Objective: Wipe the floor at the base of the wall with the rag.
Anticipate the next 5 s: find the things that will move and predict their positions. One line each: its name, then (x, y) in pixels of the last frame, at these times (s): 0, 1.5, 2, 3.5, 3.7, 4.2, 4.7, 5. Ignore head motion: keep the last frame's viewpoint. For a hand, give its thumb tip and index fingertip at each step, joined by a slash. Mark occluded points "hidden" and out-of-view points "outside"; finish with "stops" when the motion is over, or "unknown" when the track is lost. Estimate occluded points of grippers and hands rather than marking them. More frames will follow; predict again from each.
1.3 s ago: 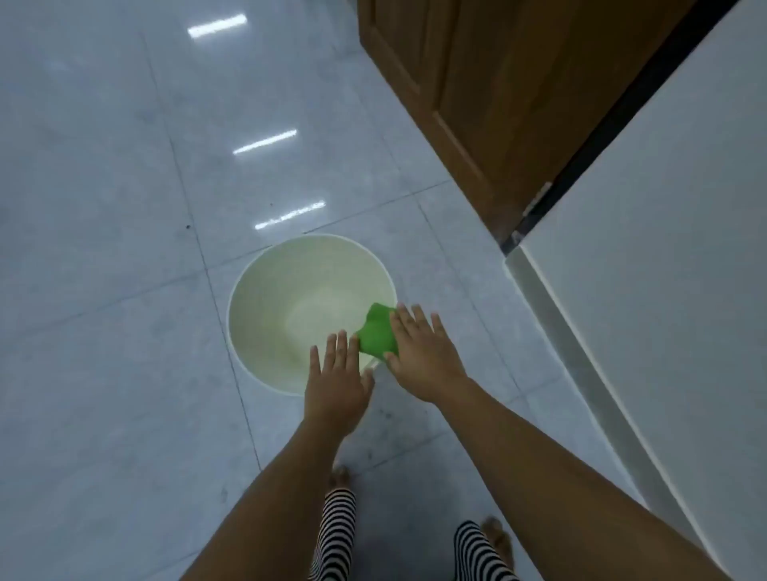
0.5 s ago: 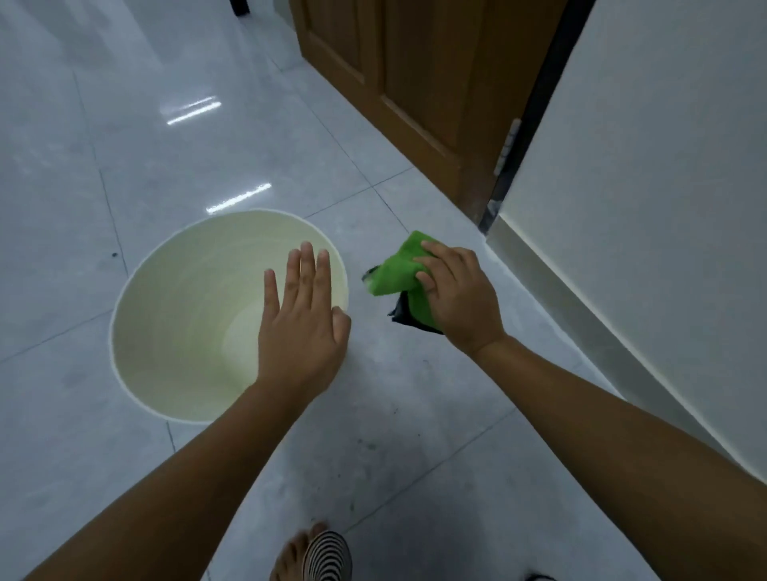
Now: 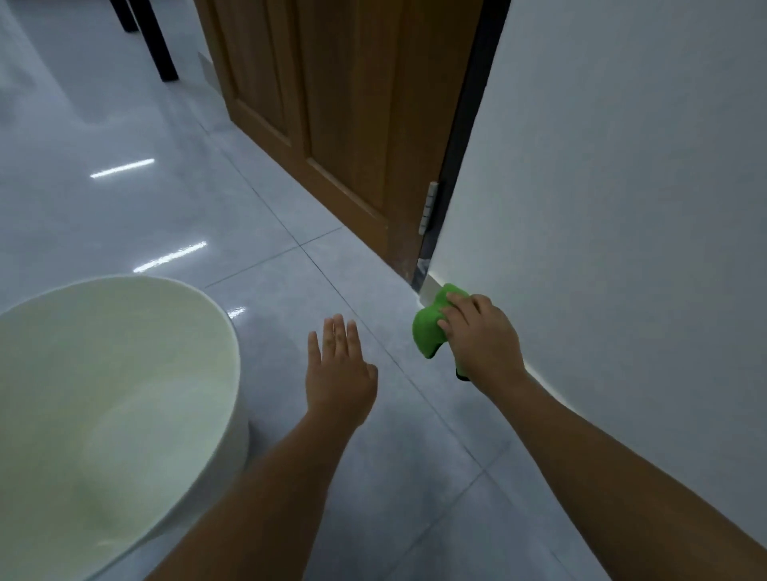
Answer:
green rag with black trim: (441, 323) (433, 315) (414, 316) (417, 318) (425, 324) (466, 371) (507, 370) (577, 447)
left hand: (369, 355)/(349, 314) (388, 373)/(369, 346) (389, 372)/(369, 343) (387, 372)/(369, 343) (388, 373)/(370, 345) (432, 450)/(413, 420) (443, 469)/(415, 435) (439, 479)/(415, 452)
right hand: (447, 319)/(450, 316) (437, 337)/(432, 310) (425, 328)/(412, 296) (416, 334)/(412, 301) (428, 339)/(423, 307) (467, 385)/(460, 349) (489, 386)/(479, 359) (590, 490)/(578, 462)

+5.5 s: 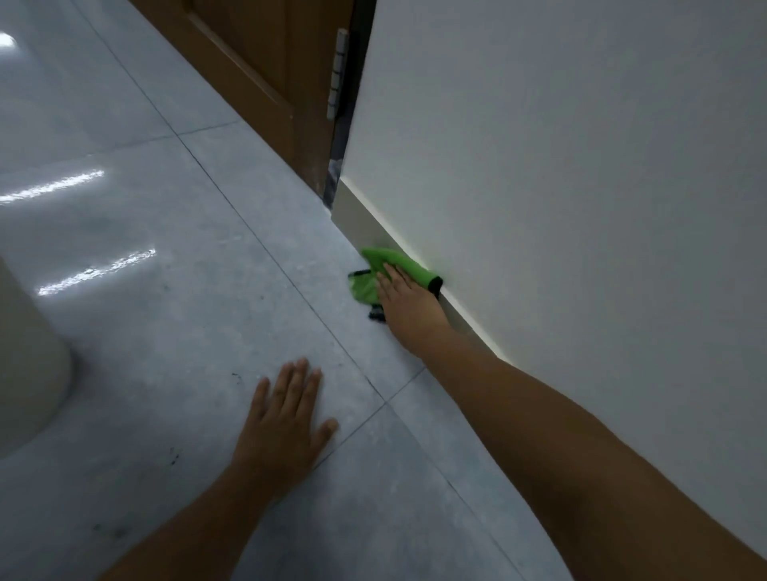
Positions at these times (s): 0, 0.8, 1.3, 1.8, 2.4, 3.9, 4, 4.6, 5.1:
green rag with black trim: (391, 279) (378, 303) (451, 393) (499, 446) (388, 322) (465, 403) (479, 419) (477, 418) (509, 454)
left hand: (331, 413)/(308, 377) (340, 394)/(323, 353) (354, 428)/(330, 380) (373, 443)/(342, 399) (386, 460)/(362, 411) (420, 463)/(398, 411) (422, 470)/(397, 415) (413, 506)/(390, 450) (417, 492)/(393, 443)
right hand: (389, 302)/(385, 271) (397, 318)/(384, 282) (447, 413)/(454, 377) (529, 497)/(508, 439) (404, 365)/(384, 324) (486, 462)/(462, 412) (500, 481)/(476, 428) (487, 465)/(469, 411) (543, 534)/(510, 472)

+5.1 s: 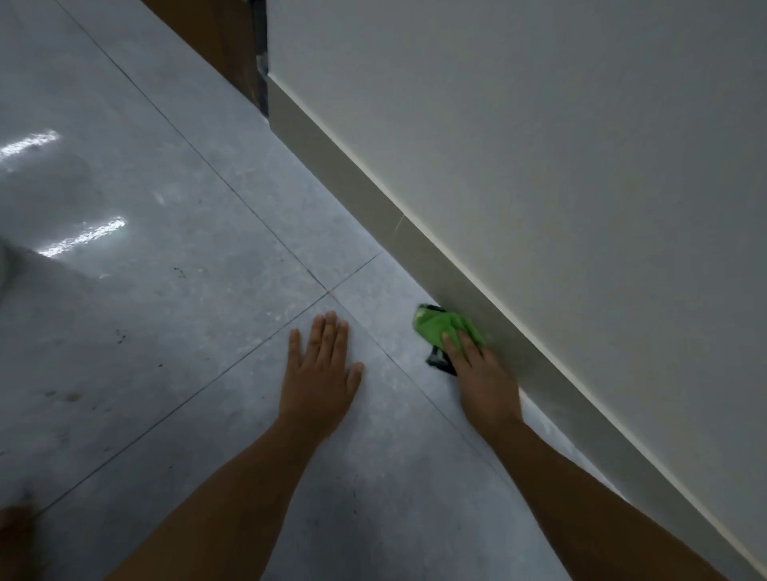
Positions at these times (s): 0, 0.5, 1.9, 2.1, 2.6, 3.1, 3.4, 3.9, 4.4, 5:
green rag with black trim: (447, 334) (488, 332) (379, 272) (387, 271) (414, 292) (406, 272) (547, 421) (516, 397) (602, 487) (513, 395)
left hand: (358, 364)/(338, 328) (356, 360)/(334, 327) (356, 363)/(336, 325) (356, 361)/(335, 328) (352, 367)/(336, 327) (355, 367)/(339, 334) (363, 373)/(343, 328) (453, 426)/(434, 379) (459, 432)/(437, 384) (418, 409)/(397, 364)
right hand: (475, 395)/(449, 349) (510, 368)/(504, 357) (389, 291)/(387, 268) (418, 319)/(394, 289) (417, 326)/(415, 299) (409, 296)/(404, 279) (544, 466)/(538, 421) (511, 431)/(508, 402) (606, 548)/(592, 495) (513, 461)/(510, 408)

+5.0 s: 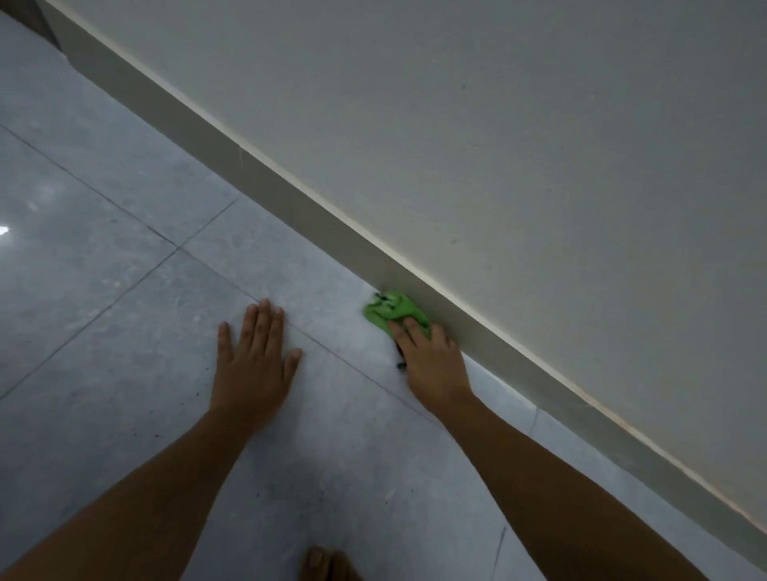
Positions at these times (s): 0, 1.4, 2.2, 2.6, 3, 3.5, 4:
green rag with black trim: (398, 317) (338, 259) (528, 412) (494, 392) (506, 396) (542, 424) (416, 338)
left hand: (296, 348)/(271, 309) (296, 349)/(275, 306) (373, 369)/(357, 330) (374, 368)/(357, 328) (373, 368)/(359, 323) (311, 356)/(289, 317) (269, 340)/(243, 301)
right hand: (405, 378)/(396, 330) (351, 295)/(338, 262) (537, 438)/(530, 426) (503, 424)/(499, 394) (512, 416)/(510, 396) (526, 444)/(550, 424) (368, 335)/(416, 316)

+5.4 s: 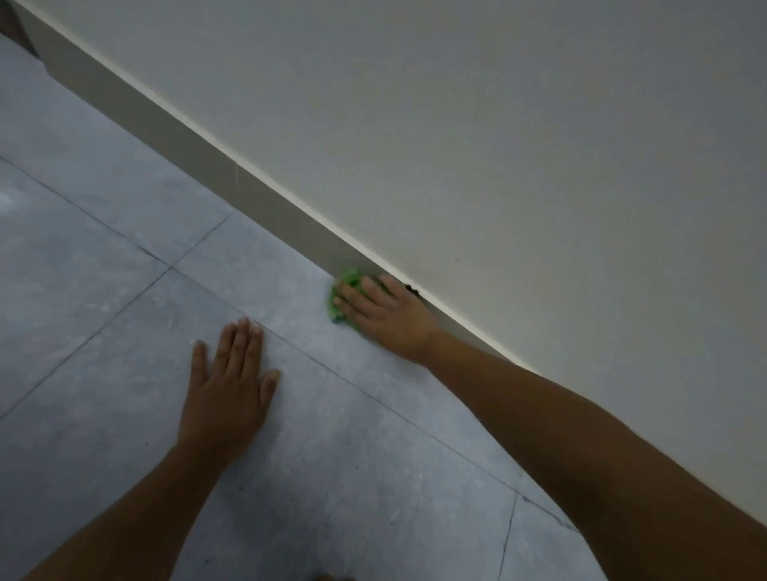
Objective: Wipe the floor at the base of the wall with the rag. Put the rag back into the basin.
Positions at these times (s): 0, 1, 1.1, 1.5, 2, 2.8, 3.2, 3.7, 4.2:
green rag with black trim: (358, 297) (367, 328) (435, 370) (308, 277) (334, 298) (255, 241) (325, 229) hidden hidden
left hand: (273, 369)/(249, 329) (210, 311)/(174, 273) (211, 310)/(174, 272) (181, 289)/(150, 253) (152, 265)/(123, 232) (144, 274)/(123, 237) outside unknown
right hand: (372, 307)/(354, 297) (364, 355)/(353, 324) (425, 394)/(421, 367) (294, 302)/(289, 282) (318, 319)/(323, 300) (274, 264)/(264, 255) (358, 281)/(323, 252) unknown

